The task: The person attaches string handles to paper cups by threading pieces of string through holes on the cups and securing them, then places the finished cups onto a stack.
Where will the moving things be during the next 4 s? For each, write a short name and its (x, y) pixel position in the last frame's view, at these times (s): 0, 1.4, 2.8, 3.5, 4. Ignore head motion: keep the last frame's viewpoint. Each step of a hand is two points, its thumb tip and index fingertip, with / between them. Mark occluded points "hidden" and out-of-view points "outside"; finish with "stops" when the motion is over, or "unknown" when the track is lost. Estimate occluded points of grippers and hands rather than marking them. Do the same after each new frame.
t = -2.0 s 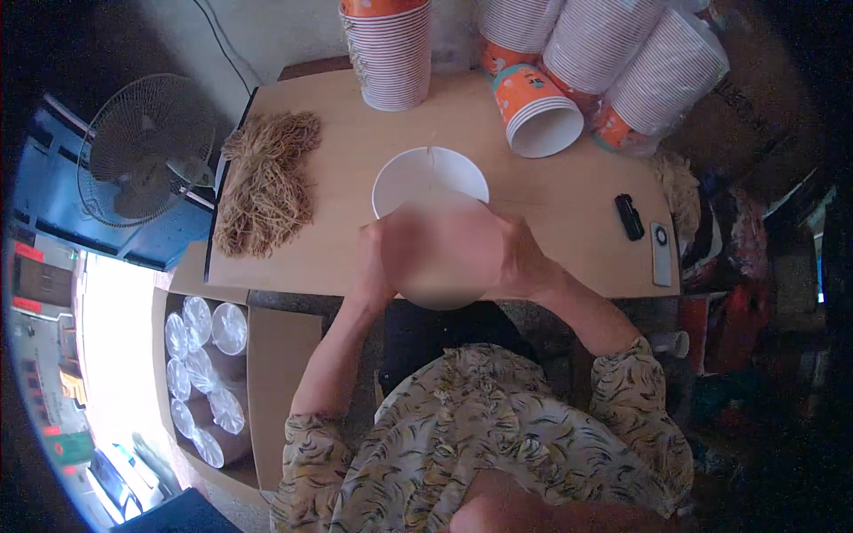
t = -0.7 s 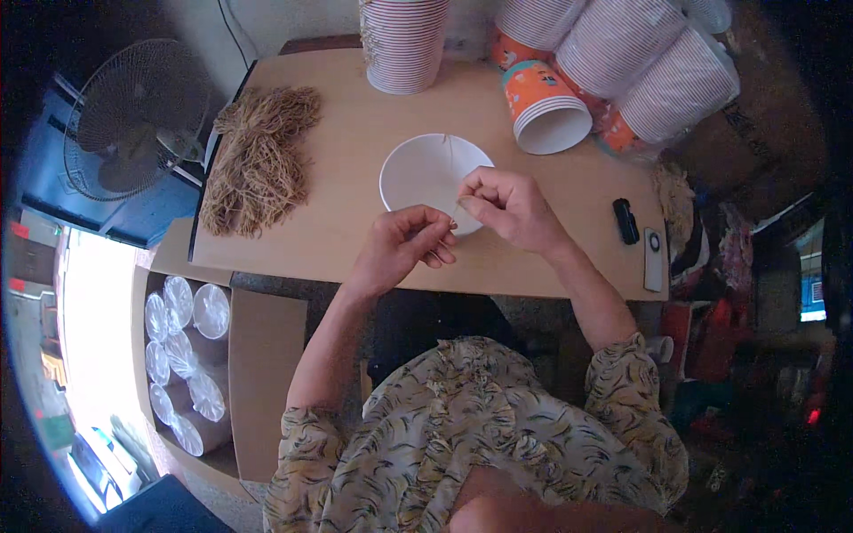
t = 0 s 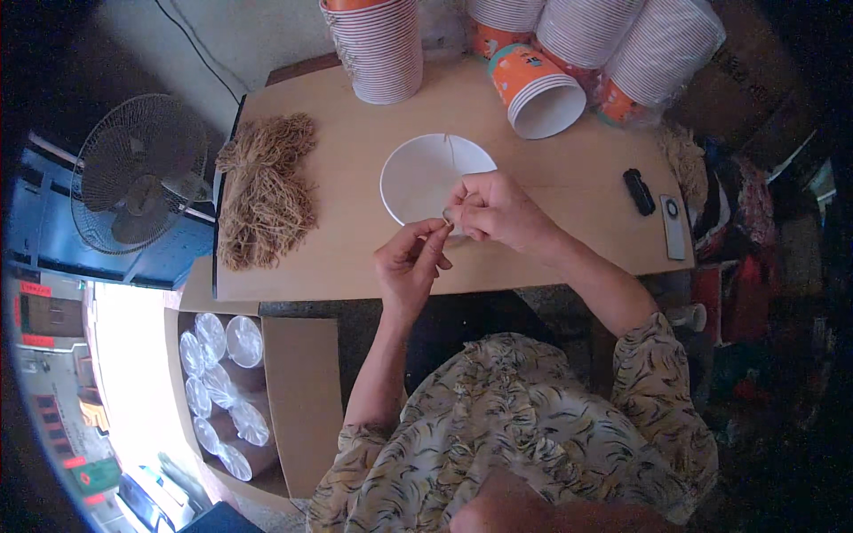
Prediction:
orange paper cup with white inside: (437, 184) (437, 189) (453, 185) (463, 186) (467, 187)
piece of brown twine: (448, 213) (449, 231) (454, 229) (461, 231) (468, 228)
right hand: (452, 216)/(455, 219) (464, 236)/(463, 229) (461, 216)/(458, 219) (467, 228)/(465, 226) (478, 216)/(472, 215)

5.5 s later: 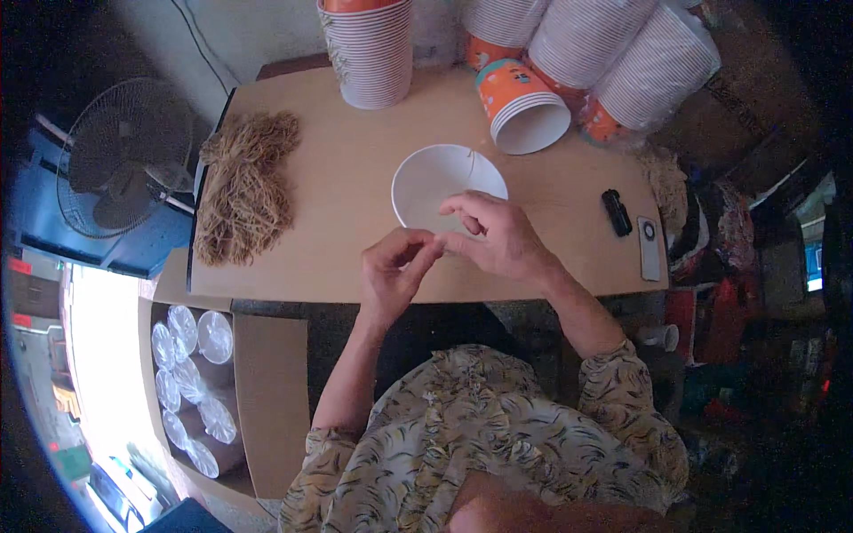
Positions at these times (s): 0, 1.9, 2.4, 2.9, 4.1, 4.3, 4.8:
orange paper cup with white inside: (448, 192) outside outside outside outside stops
left hand: (434, 247)/(435, 240) outside outside (309, 16)/(318, 9) (457, 145)/(450, 141) (492, 139)/(484, 134) (494, 139)/(487, 138)

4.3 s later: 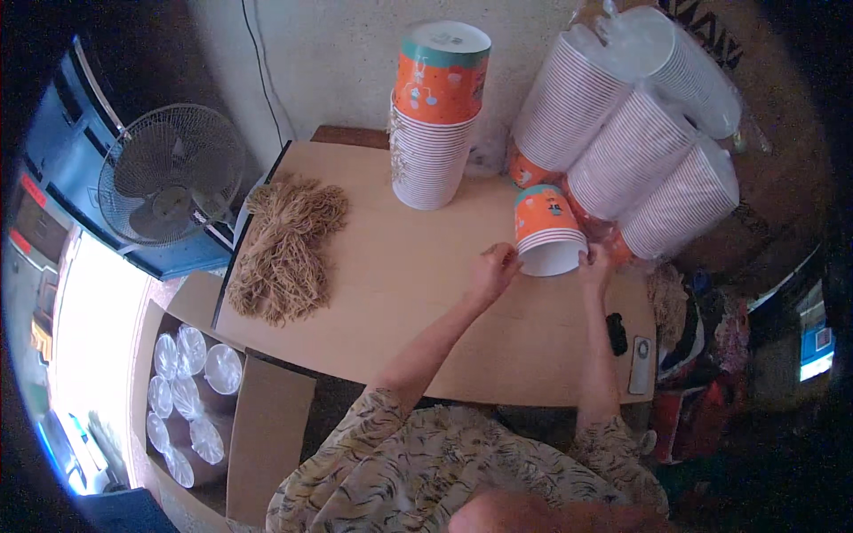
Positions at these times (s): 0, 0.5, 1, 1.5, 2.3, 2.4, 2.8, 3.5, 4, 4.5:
orange paper cup with white inside: (550, 257) (553, 262) (555, 295) (466, 331) (460, 321) (461, 319) (460, 319) (458, 327) (450, 296) (452, 296)
left hand: (518, 261)/(511, 255) (519, 260)/(513, 259) (513, 285)/(510, 270) (411, 305)/(422, 316) (426, 321)/(435, 322) (430, 324)/(438, 323) (431, 328)/(438, 316) (433, 332)/(440, 321) (425, 337)/(435, 328) (319, 294)/(313, 292)
right hand: (580, 250)/(586, 245) (577, 260)/(584, 263) (583, 297)/(589, 281) (488, 349)/(496, 284) (468, 338)/(487, 285) (461, 341)/(483, 284) (459, 341)/(483, 283) (463, 347)/(471, 341) (471, 344)/(470, 341) (443, 368)/(439, 361)

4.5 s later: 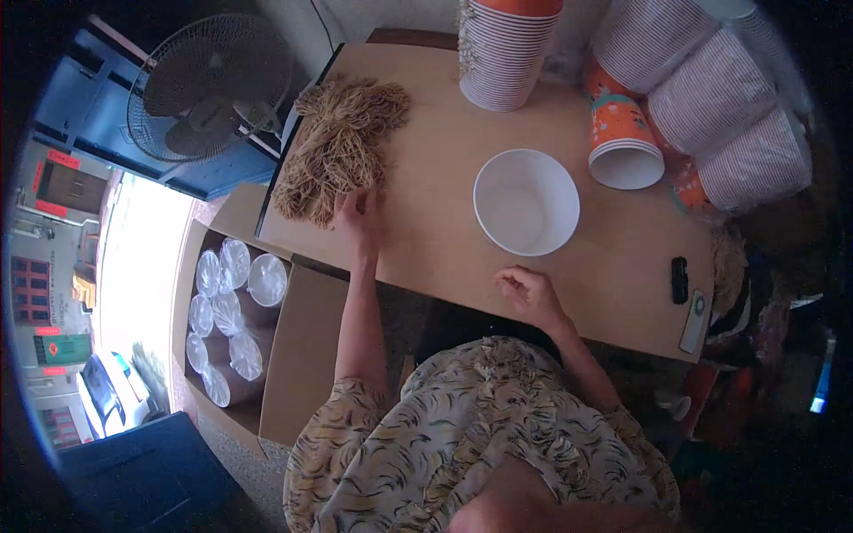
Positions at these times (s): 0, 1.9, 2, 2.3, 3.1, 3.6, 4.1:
orange paper cup with white inside: (526, 201) (526, 201) (526, 201) (526, 201) (521, 236) (529, 243) (534, 243)
piece of brown twine: hidden (469, 260) (469, 260) (477, 266) (539, 276) (533, 282) (535, 284)
left hand: (374, 195)/(368, 192) (500, 274)/(506, 276) (499, 274)/(505, 276) (516, 289)/(519, 287) (481, 292)/(497, 277) (487, 298)/(505, 283) (492, 299)/(506, 283)
right hand: (504, 283)/(500, 275) (523, 290)/(520, 289) (522, 290)/(520, 289) (541, 281)/(536, 281) stops

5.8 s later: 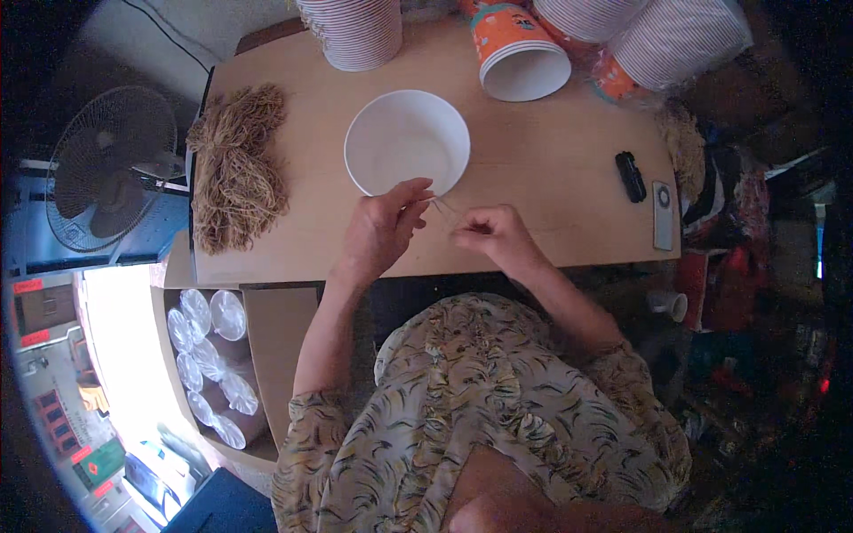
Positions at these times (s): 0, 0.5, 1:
piece of brown twine: (444, 209) (472, 208) (476, 198)
left hand: (422, 204)/(426, 185) (456, 197)/(467, 187) (460, 193)/(455, 218)
right hand: (458, 234)/(457, 233) (484, 229)/(484, 229) (510, 172)/(491, 177)

